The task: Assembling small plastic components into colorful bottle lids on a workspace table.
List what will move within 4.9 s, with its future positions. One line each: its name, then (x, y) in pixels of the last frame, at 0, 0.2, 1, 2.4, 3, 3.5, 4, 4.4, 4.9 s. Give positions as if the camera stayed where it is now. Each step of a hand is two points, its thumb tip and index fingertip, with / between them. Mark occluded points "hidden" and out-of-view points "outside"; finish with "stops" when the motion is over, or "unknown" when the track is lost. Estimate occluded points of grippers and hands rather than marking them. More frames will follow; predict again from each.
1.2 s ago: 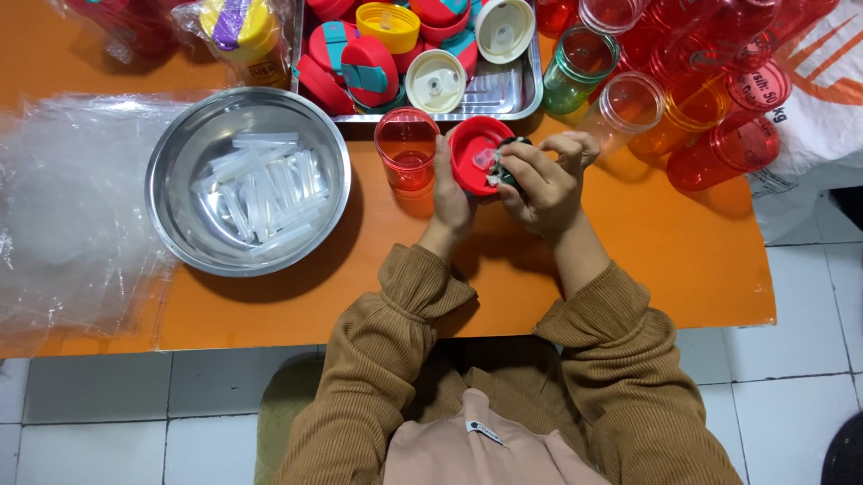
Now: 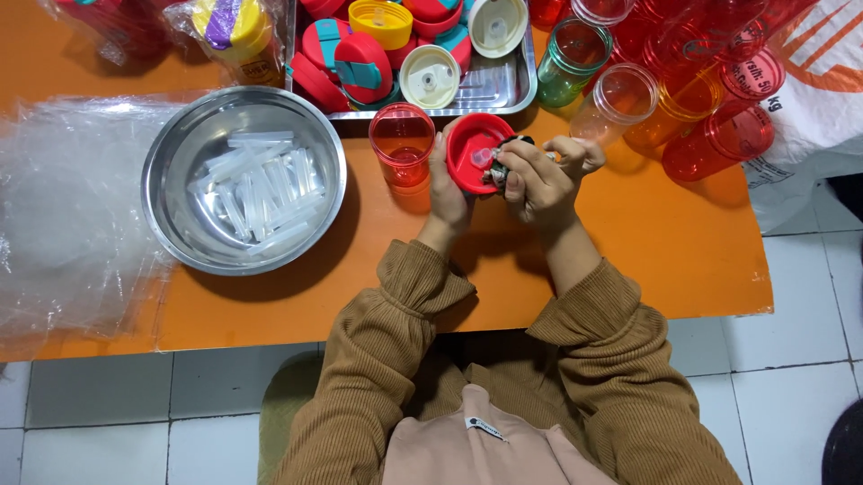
red plastic bottle lid: (479, 152) (478, 149) (481, 148) (487, 162) (483, 165) (497, 180) (505, 190) (503, 190) (496, 183)
dark green patterned cloth: (502, 170) (490, 186) (467, 190) (531, 162) (514, 162) (502, 145) (505, 148) (507, 151) (507, 144)
left hand: (437, 133)/(469, 116) (428, 139)/(466, 111) (440, 131)/(474, 125) (438, 144)/(470, 124) (447, 139)/(482, 123) (476, 153)/(509, 145) (490, 154)/(515, 155) (481, 158)/(515, 156) (467, 151)/(504, 144)
right hand: (512, 180)/(498, 153) (501, 196)/(496, 175) (478, 195)/(472, 179) (549, 136)/(542, 135) (534, 160)/(506, 153) (516, 149)/(510, 135) (507, 150)/(512, 144) (515, 153)/(516, 145) (517, 148)/(518, 141)

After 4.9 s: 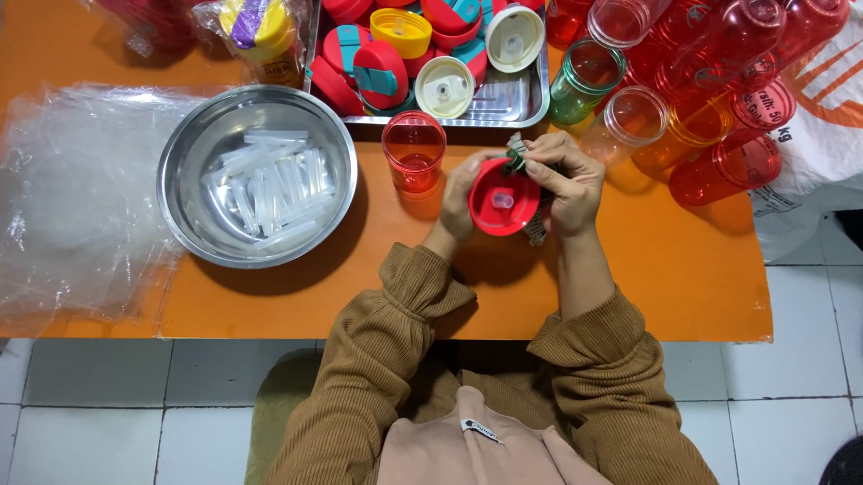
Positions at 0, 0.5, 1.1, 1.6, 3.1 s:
red plastic bottle lid: (504, 197) (503, 199) (500, 197) (479, 175) (472, 159)
dark green patterned cloth: (518, 159) (512, 158) (519, 161) (510, 168) (500, 173)
left hand: (478, 163)/(515, 159) (477, 169)/(512, 162) (475, 167)/(516, 160) (433, 154)/(474, 132) (425, 162)/(447, 140)
right hand: (527, 164)/(529, 157) (517, 162)/(523, 158) (525, 165)/(531, 159) (517, 172)/(518, 168) (521, 185)/(503, 176)

